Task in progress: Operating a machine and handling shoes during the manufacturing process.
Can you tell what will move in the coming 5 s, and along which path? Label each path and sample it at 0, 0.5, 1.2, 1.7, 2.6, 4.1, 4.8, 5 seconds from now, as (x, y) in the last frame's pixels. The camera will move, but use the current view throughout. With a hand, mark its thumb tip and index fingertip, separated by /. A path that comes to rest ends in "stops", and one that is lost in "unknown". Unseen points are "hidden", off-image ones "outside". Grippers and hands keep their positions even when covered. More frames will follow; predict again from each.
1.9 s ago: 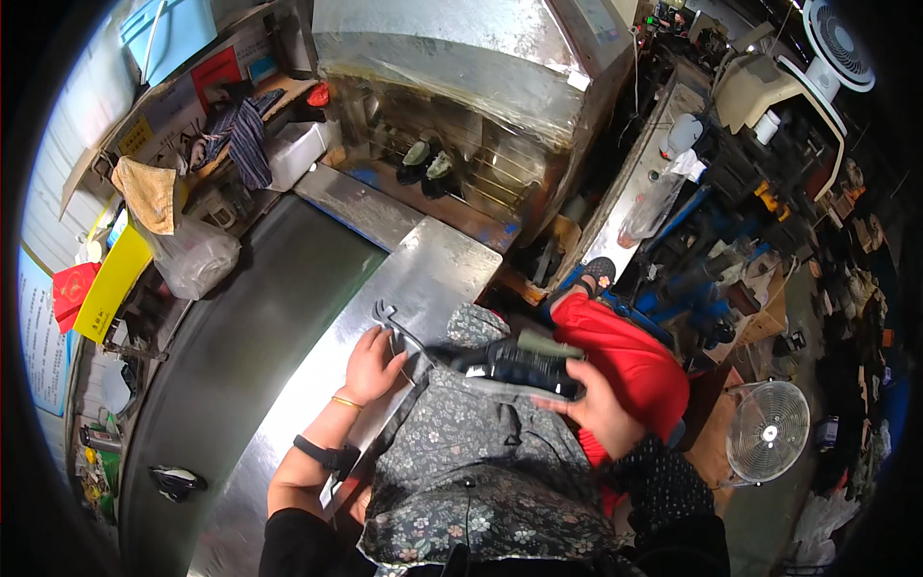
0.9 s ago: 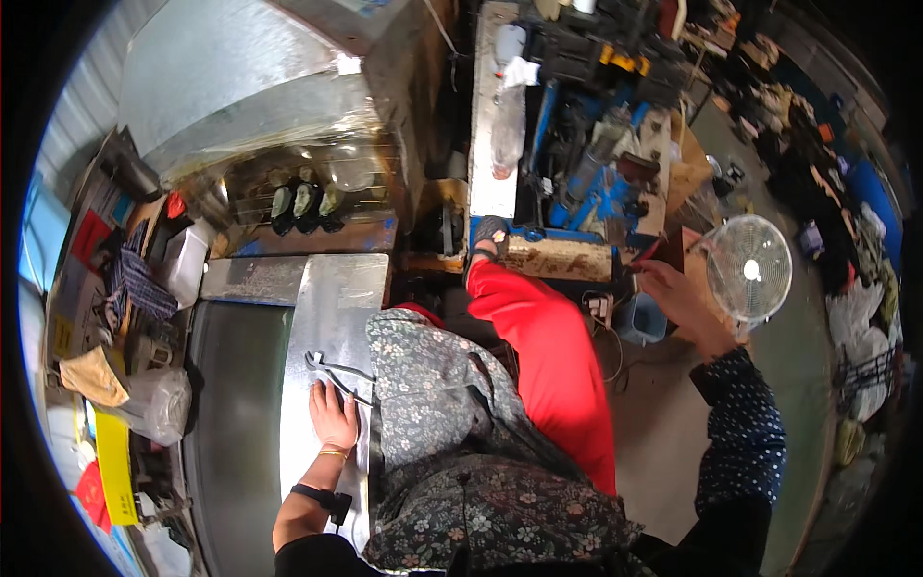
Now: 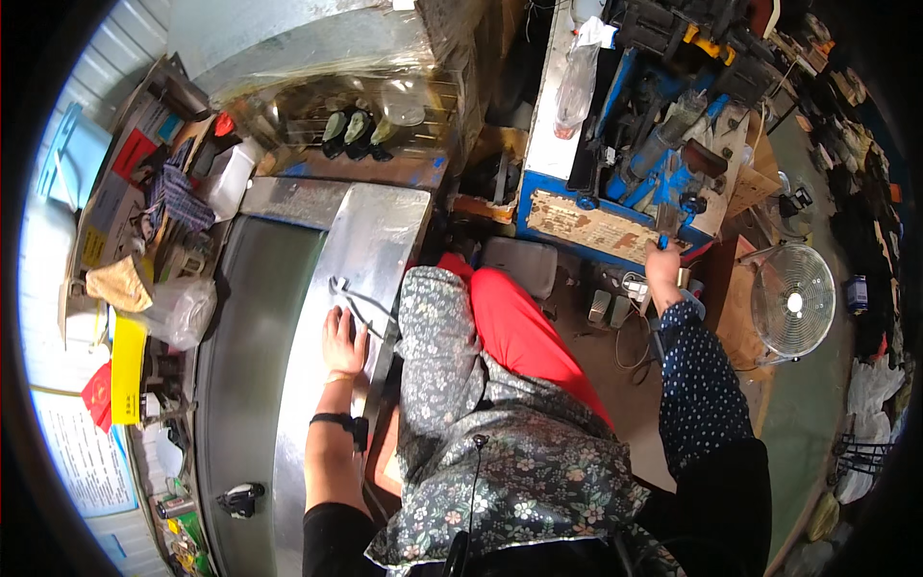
machine swing arm with blue handle: (666, 226) (657, 212) (657, 228) (662, 243) (665, 231) (680, 241) stops
left hand: (363, 332)/(345, 314) (359, 321)/(344, 307) (353, 332)/(340, 316) (354, 341)/(340, 326) (567, 419)/(623, 431) (472, 331)/(529, 360) (473, 304)/(494, 311) (450, 280)/(472, 304)
right hand: (643, 240)/(647, 242) (642, 225)/(646, 226) (645, 241)/(650, 246) (650, 253)/(654, 254) (650, 246)/(651, 257) (660, 269)/(662, 266) stops

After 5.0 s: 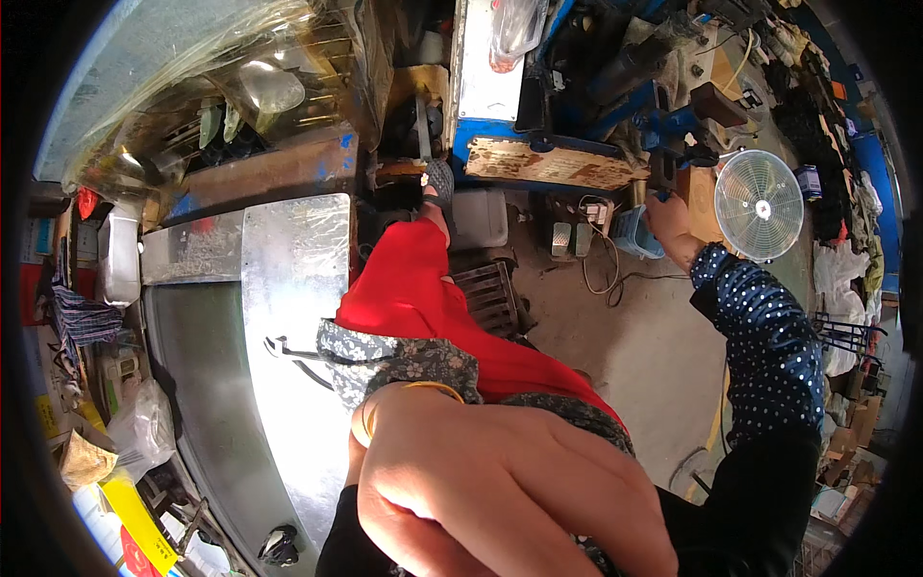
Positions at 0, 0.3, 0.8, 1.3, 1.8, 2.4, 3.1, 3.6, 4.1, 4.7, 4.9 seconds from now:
black shoe with white insole: (278, 545) (278, 545) (278, 545) (278, 545) (278, 545) (278, 545) (279, 528) (258, 488) (464, 537) (441, 469) (444, 457)
left hand: outside outside outside outside outside outside (265, 499)/(272, 514) (307, 528)/(291, 497) (374, 398)/(410, 367) (399, 414)/(357, 368) (412, 415)/(362, 373)
right hand: (643, 212)/(650, 209) (650, 199)/(652, 203) (653, 196)/(653, 207) (655, 196)/(654, 208) (655, 196)/(655, 207) (619, 172)/(619, 157) (653, 191)/(659, 174) (526, 271)/(510, 234) (442, 458)/(428, 441) (457, 383)/(449, 375) (461, 358)/(426, 362)

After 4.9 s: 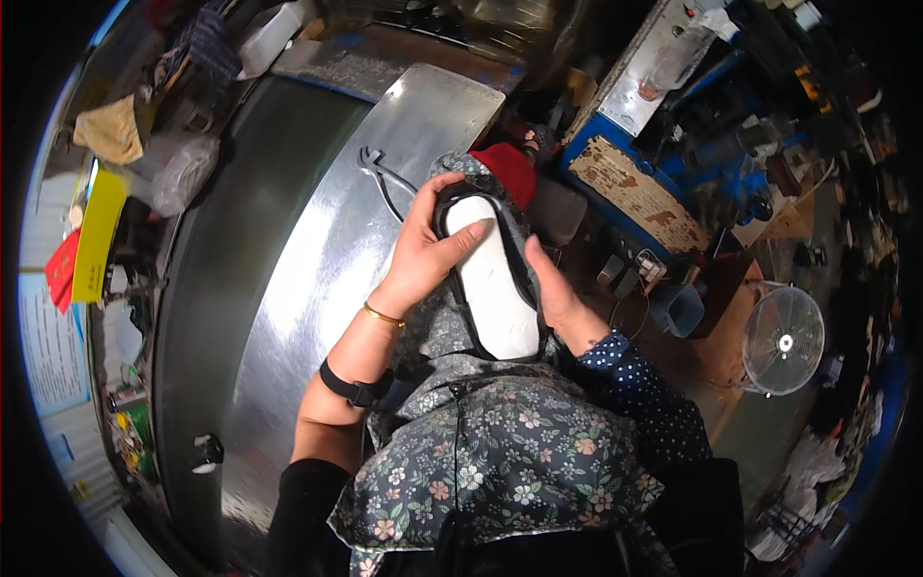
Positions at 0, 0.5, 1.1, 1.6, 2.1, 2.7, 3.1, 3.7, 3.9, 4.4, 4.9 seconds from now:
metal lasting pliers: (378, 170) (378, 170) (378, 170) (378, 170) (378, 170) (384, 170) (383, 174) (578, 366) (571, 368) (564, 348) (558, 352)
black shoe with white insole: (489, 274) (475, 272) (467, 277) (470, 266) (463, 345) (419, 360) (410, 350) (508, 356) (510, 354) (512, 350) (529, 330)
left hand: (483, 230)/(463, 180) (464, 220)/(452, 177) (436, 225)/(429, 226) (432, 256)/(436, 231) (444, 376)/(464, 304) (411, 379)/(409, 343) (403, 370)/(394, 338) (509, 364)/(517, 308) (514, 361)/(519, 305) (515, 360)/(514, 305) (527, 361)/(525, 296)
right hand: (530, 233)/(492, 232) (477, 246)/(487, 237) (472, 295)/(501, 246) (480, 283)/(501, 238) (499, 372)/(491, 325) (385, 235)/(394, 216) (381, 184)/(383, 193) (603, 403)/(594, 373) (602, 406)/(593, 381) (601, 383)/(599, 377) (582, 360)/(589, 348)

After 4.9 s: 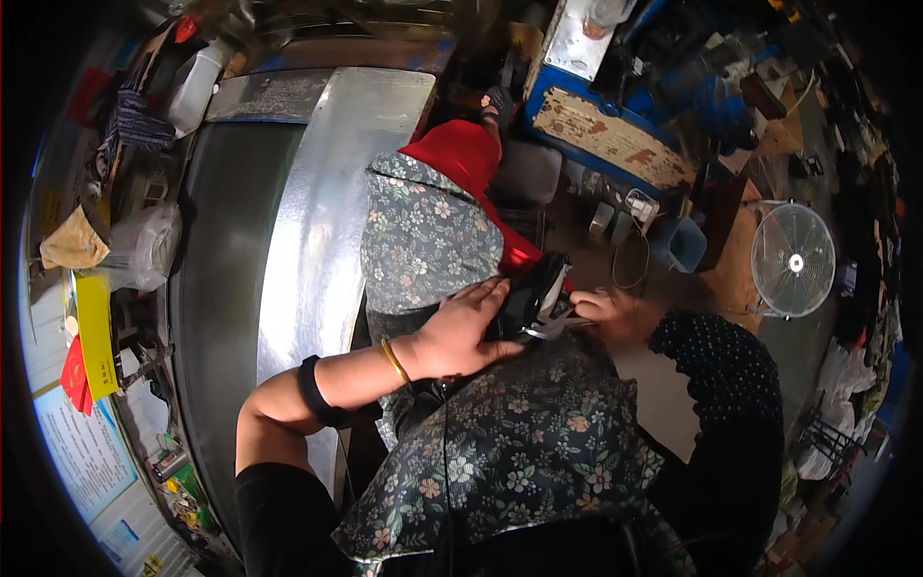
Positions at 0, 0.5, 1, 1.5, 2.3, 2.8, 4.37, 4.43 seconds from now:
metal lasting pliers: (551, 327) (549, 330) (553, 309) (376, 177) (304, 232) stops
black shoe with white insole: (512, 314) (499, 324) (493, 328) (478, 340) (456, 288) (611, 295) hidden (800, 13)
left hand: (517, 346)/(504, 279) (538, 327)/(520, 292) (529, 327)/(499, 266) (527, 330)/(506, 268) (418, 286)/(405, 228) (469, 283)/(454, 242) (453, 300)/(446, 279) (420, 285)/(415, 266)
right hand: (580, 327)/(586, 315) (591, 341)/(592, 329) (571, 346)/(583, 342) (418, 217)/(430, 191) (543, 231)/(520, 243) (619, 281)/(620, 208) (714, 8)/(733, 0) (745, 28)/(763, 24)

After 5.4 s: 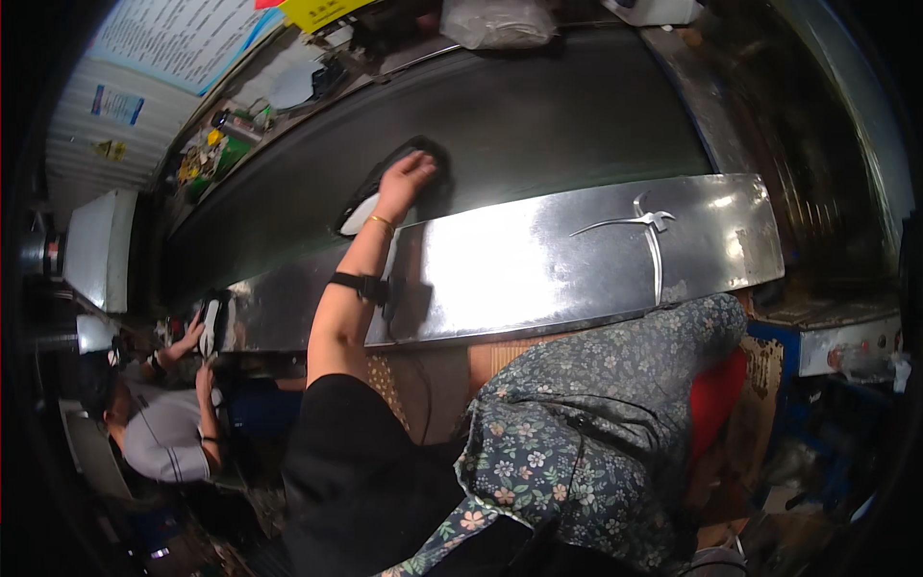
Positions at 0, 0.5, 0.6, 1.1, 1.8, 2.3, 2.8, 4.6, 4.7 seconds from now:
black shoe with white insole: (387, 189) (447, 171) (449, 173) (777, 451) (720, 512) (717, 410) (711, 402) (683, 453) (683, 451)
left hand: (416, 168)/(413, 155) (445, 174)/(411, 162) (453, 172)/(418, 158) (670, 409)/(708, 325) (680, 491)/(703, 461) (717, 336)/(727, 312) (700, 355)/(714, 325) (653, 425)/(664, 403) (654, 425)/(663, 406)
right hand: (703, 432)/(710, 423) (697, 429)/(699, 420) (705, 418)/(706, 409) (722, 419)/(779, 381) (631, 519)/(683, 490) (697, 365)/(685, 366) (691, 365)/(667, 351) (680, 417)/(683, 408) (686, 416)/(689, 408)

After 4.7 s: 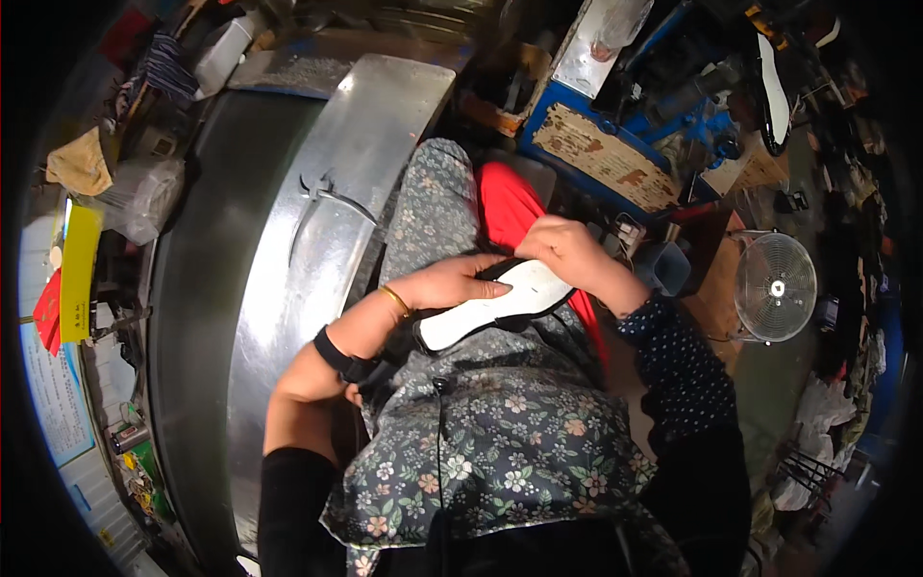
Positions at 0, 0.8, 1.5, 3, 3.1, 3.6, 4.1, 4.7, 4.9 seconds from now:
metal lasting pliers: (317, 196) (317, 196) (301, 211) (560, 275) (560, 278) (557, 301) (564, 271) (540, 272) (483, 243)
left hand: (507, 296)/(511, 271) (521, 301)/(523, 274) (504, 300)/(513, 272) (510, 297)/(503, 268) (513, 297)/(512, 265) (535, 283)/(532, 288) (526, 285)/(521, 274) (462, 306)/(474, 276) (442, 370)/(443, 295)
right hand: (525, 257)/(521, 249) (527, 263)/(528, 257) (316, 242)/(324, 226) (566, 304)/(569, 291) (564, 303)/(566, 289) (573, 328)/(586, 320) (565, 307)/(572, 310) (550, 293)/(568, 297) (515, 274)/(542, 270)

